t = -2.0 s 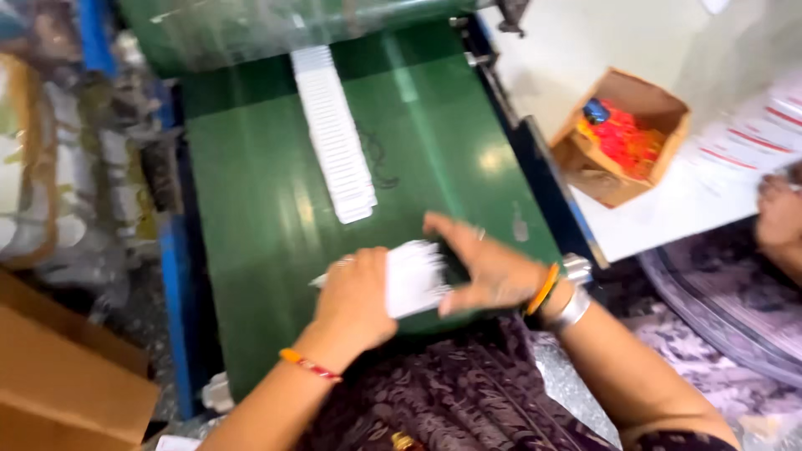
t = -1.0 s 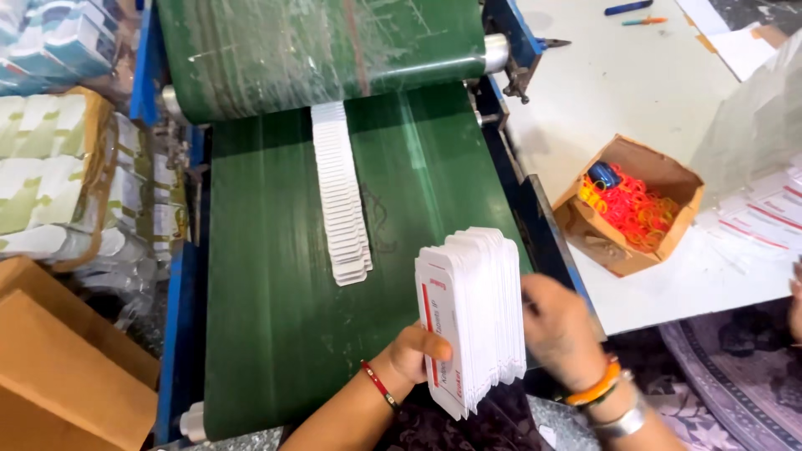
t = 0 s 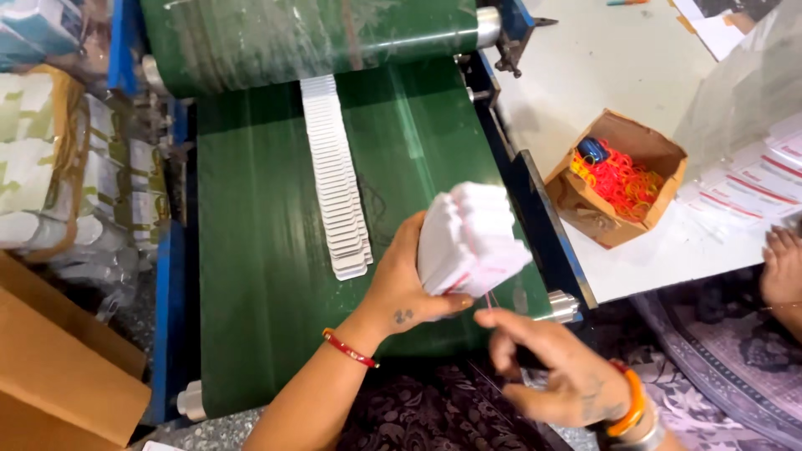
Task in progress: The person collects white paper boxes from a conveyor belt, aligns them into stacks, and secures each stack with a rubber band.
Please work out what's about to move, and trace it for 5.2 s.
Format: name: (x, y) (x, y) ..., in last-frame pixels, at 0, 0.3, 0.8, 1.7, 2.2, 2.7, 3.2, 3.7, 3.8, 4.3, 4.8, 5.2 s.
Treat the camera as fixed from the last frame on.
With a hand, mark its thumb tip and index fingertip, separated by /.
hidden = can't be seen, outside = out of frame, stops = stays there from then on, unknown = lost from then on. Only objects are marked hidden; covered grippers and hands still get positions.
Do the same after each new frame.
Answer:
stack of white flat paper boxes: (470, 242) (421, 228) (493, 270) (477, 281) (480, 287) (700, 267) (673, 255) (673, 255) (673, 255) hidden hidden hidden
stack of white flat paper boxes: (335, 175) (335, 175) (335, 175) (335, 175) (335, 175) (335, 175) (335, 175) (328, 211) (329, 209) (349, 146) (353, 240) (351, 291)
red rubber band: (490, 301) (461, 300) hidden hidden hidden hidden hidden hidden hidden hidden hidden hidden
left hand: (467, 301)/(435, 212) (409, 238)/(435, 212) (475, 302)/(492, 242) (465, 281)/(443, 230) (472, 242)/(461, 211) outside outside/(417, 423) (341, 305)/(334, 291) (342, 266)/(343, 258) (313, 103)/(328, 115) (343, 220)/(337, 206) (356, 290)/(354, 261)
right hand: (512, 391)/(479, 311) (503, 347)/(485, 317) (531, 304)/(567, 230) (487, 323)/(521, 236) (496, 314)/(516, 252) (679, 295)/(745, 297) (583, 248)/(608, 233) (388, 277)/(386, 268) (375, 246)/(361, 248) (351, 79)/(318, 107) (366, 206)/(352, 203) (363, 294)/(359, 265)

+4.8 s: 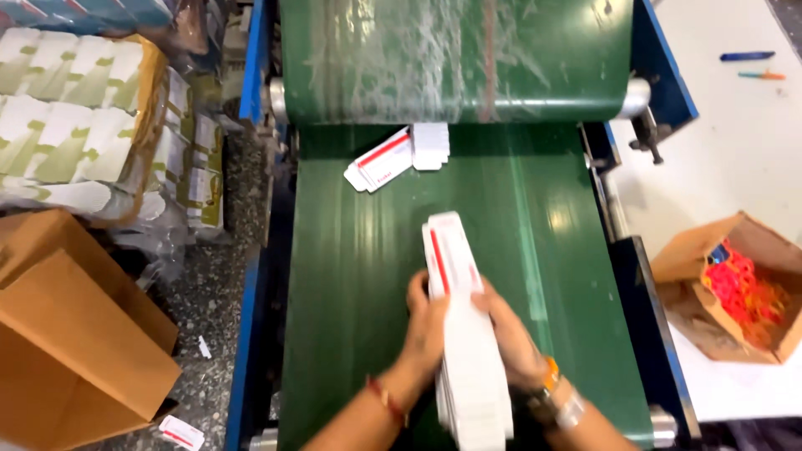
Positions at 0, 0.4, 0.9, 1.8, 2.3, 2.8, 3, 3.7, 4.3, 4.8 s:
stack of white flat paper boxes: (466, 332) (478, 413) (495, 368) (457, 340) (460, 323) (455, 313) (465, 326) (461, 329) (530, 414) (507, 413)
left hand: (445, 295)/(433, 270) (460, 390)/(453, 346) (501, 427)/(462, 305) (432, 363)/(453, 278) (433, 352)/(454, 277) (433, 341)/(443, 267) (439, 355)/(449, 281) (435, 362)/(446, 287) (507, 429)/(537, 378) outside/(466, 350)
right hand: (480, 291)/(456, 275) (481, 411)/(464, 358) (461, 409)/(489, 325) (501, 364)/(496, 298) unknown

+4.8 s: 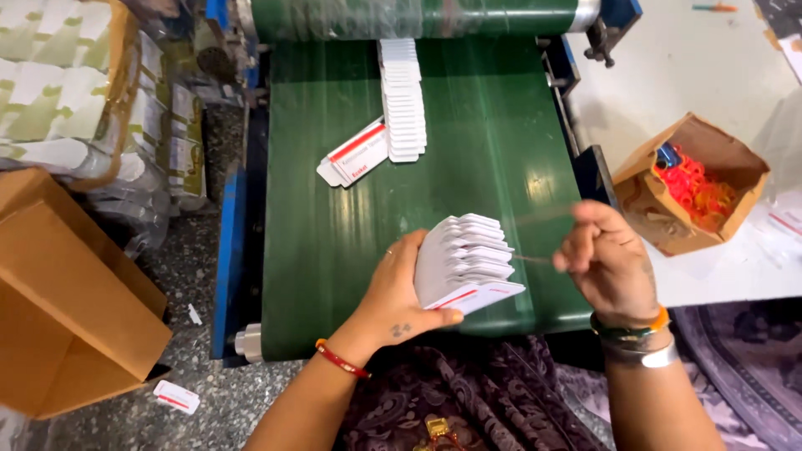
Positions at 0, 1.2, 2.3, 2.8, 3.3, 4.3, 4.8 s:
stack of white flat paper boxes: (466, 266) (423, 219) (466, 212) (482, 198) (427, 200) (456, 223) (450, 217)
red rubber band: (533, 256) (431, 209) (474, 222) (497, 244) (429, 183) (467, 250) (459, 261)
left hand: (459, 320)/(434, 235) (417, 219)/(432, 199) (472, 250)/(460, 177) (487, 260)/(441, 168) (439, 222)/(419, 172) (453, 263)/(452, 192) (427, 215)/(444, 194)
right hand: (581, 245)/(583, 219) (533, 330)/(520, 292) (509, 283)/(513, 282) (513, 264)/(511, 248) (510, 311)/(513, 313) (498, 289)/(504, 285) (506, 337)/(521, 320)

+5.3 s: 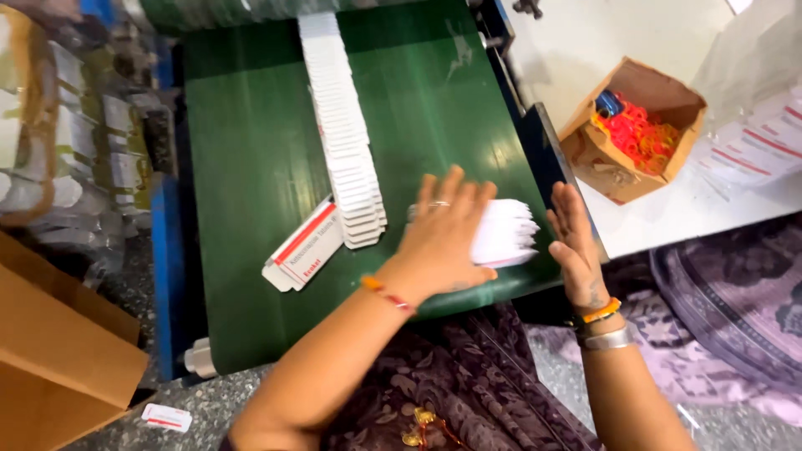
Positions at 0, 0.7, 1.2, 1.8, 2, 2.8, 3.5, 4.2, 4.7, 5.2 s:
stack of white flat paper boxes: (486, 233) (467, 249) (694, 234) (671, 248) (671, 248) hidden hidden hidden hidden hidden
stack of white flat paper boxes: (342, 132) (342, 132) (342, 132) (342, 132) (342, 132) (342, 132) (342, 132) (328, 152) (350, 110) (333, 130)
small bunch of red-striped white boxes: (305, 246) (305, 246) (303, 287) (441, 282) (447, 294) (452, 279) (420, 295) hidden hidden hidden
left hand: (479, 279)/(488, 196) (470, 264)/(434, 203) (282, 288)/(273, 287) (388, 296)/(379, 288) (412, 293)/(417, 276) (434, 276)/(440, 287) (342, 302)/(348, 291) (339, 143)/(331, 152) (329, 50)/(335, 75) (347, 128)/(334, 124)
right hand: (555, 248)/(572, 190) (485, 284)/(492, 208) (683, 241)/(687, 241) (440, 296)/(428, 258) (451, 283)/(440, 254) (467, 257)/(465, 236) (427, 295)/(436, 246) (380, 141)/(340, 169) (358, 31)/(331, 56) (367, 114)/(349, 122)

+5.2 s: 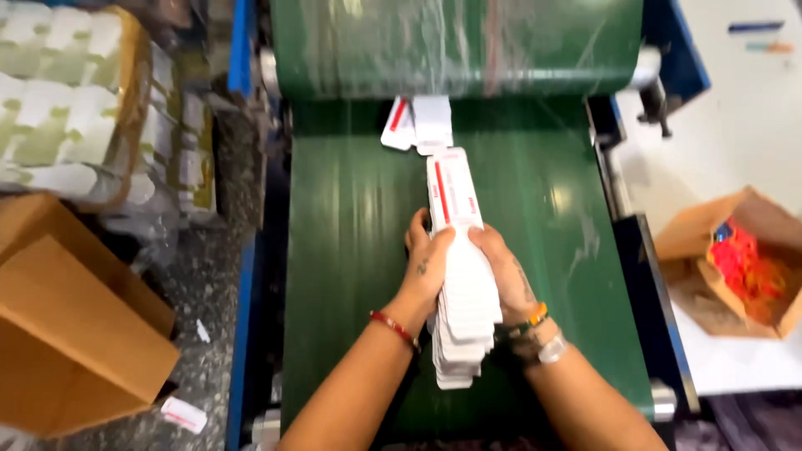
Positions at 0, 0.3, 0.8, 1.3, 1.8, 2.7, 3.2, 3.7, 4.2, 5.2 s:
stack of white flat paper boxes: (461, 269) (476, 390) outside (496, 412) (481, 362) (477, 425) (475, 431) (481, 447) outside outside
fanned bunch of red-striped white boxes: hidden hidden hidden hidden hidden (438, 298) (428, 314) (426, 321) (468, 329) (582, 330)
left hand: (445, 235)/(426, 219) (455, 312)/(461, 295) outside/(443, 319) (480, 367)/(507, 298) (464, 377)/(486, 295) (470, 421)/(477, 352) (471, 428)/(474, 361) (470, 446)/(476, 380) (470, 445)/(477, 391) (469, 425)/(479, 387)
right hand: (475, 233)/(450, 231) (486, 362)/(475, 324) outside/(473, 380) (579, 354)/(597, 299) (517, 308)/(506, 285) (472, 311)/(462, 297) (462, 323)/(448, 309) (458, 336)/(443, 323) (497, 347)/(480, 304) (604, 387)/(588, 332)

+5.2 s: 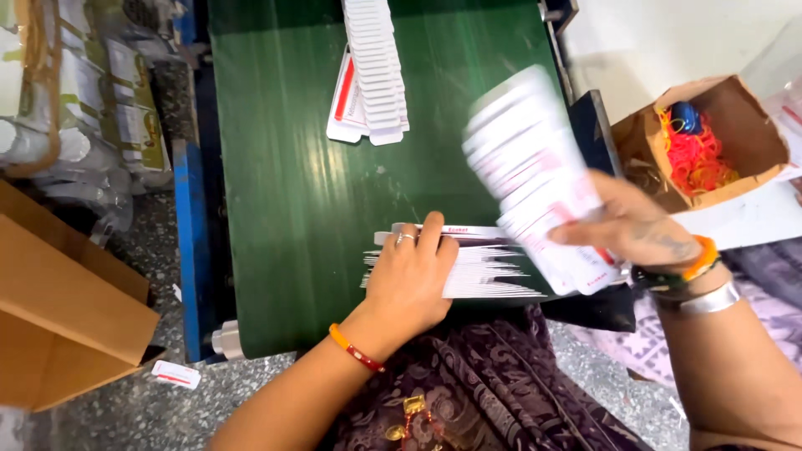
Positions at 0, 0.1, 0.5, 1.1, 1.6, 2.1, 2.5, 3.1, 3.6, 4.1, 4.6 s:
stack of white flat paper boxes: (459, 266) (459, 276) (467, 287) (486, 257) (509, 239) (509, 233) (505, 236) (472, 242) (552, 215) (531, 225) (525, 217)
fanned bunch of red-striped white boxes: (541, 182) (495, 227) (497, 221) (643, 92) hidden hidden hidden hidden hidden hidden hidden
left hand: (436, 287)/(443, 250) (440, 290)/(446, 253) (442, 309)/(455, 261) (461, 284)/(478, 240) (491, 270)/(515, 212) (489, 274)/(511, 183) (486, 272)/(519, 178) (469, 291)/(451, 197) (513, 252)/(546, 170) (499, 238)/(531, 187) (510, 256)/(503, 193)
right hand: (562, 231)/(548, 184) (520, 256)/(497, 203) (514, 258)/(496, 238) (666, 140)/(663, 139) (522, 207)/(515, 194) (645, 219)/(622, 173) (563, 273)/(563, 190) (515, 280)/(497, 206) (561, 249)/(582, 171) (635, 183)/(646, 149) (669, 157)/(671, 155)

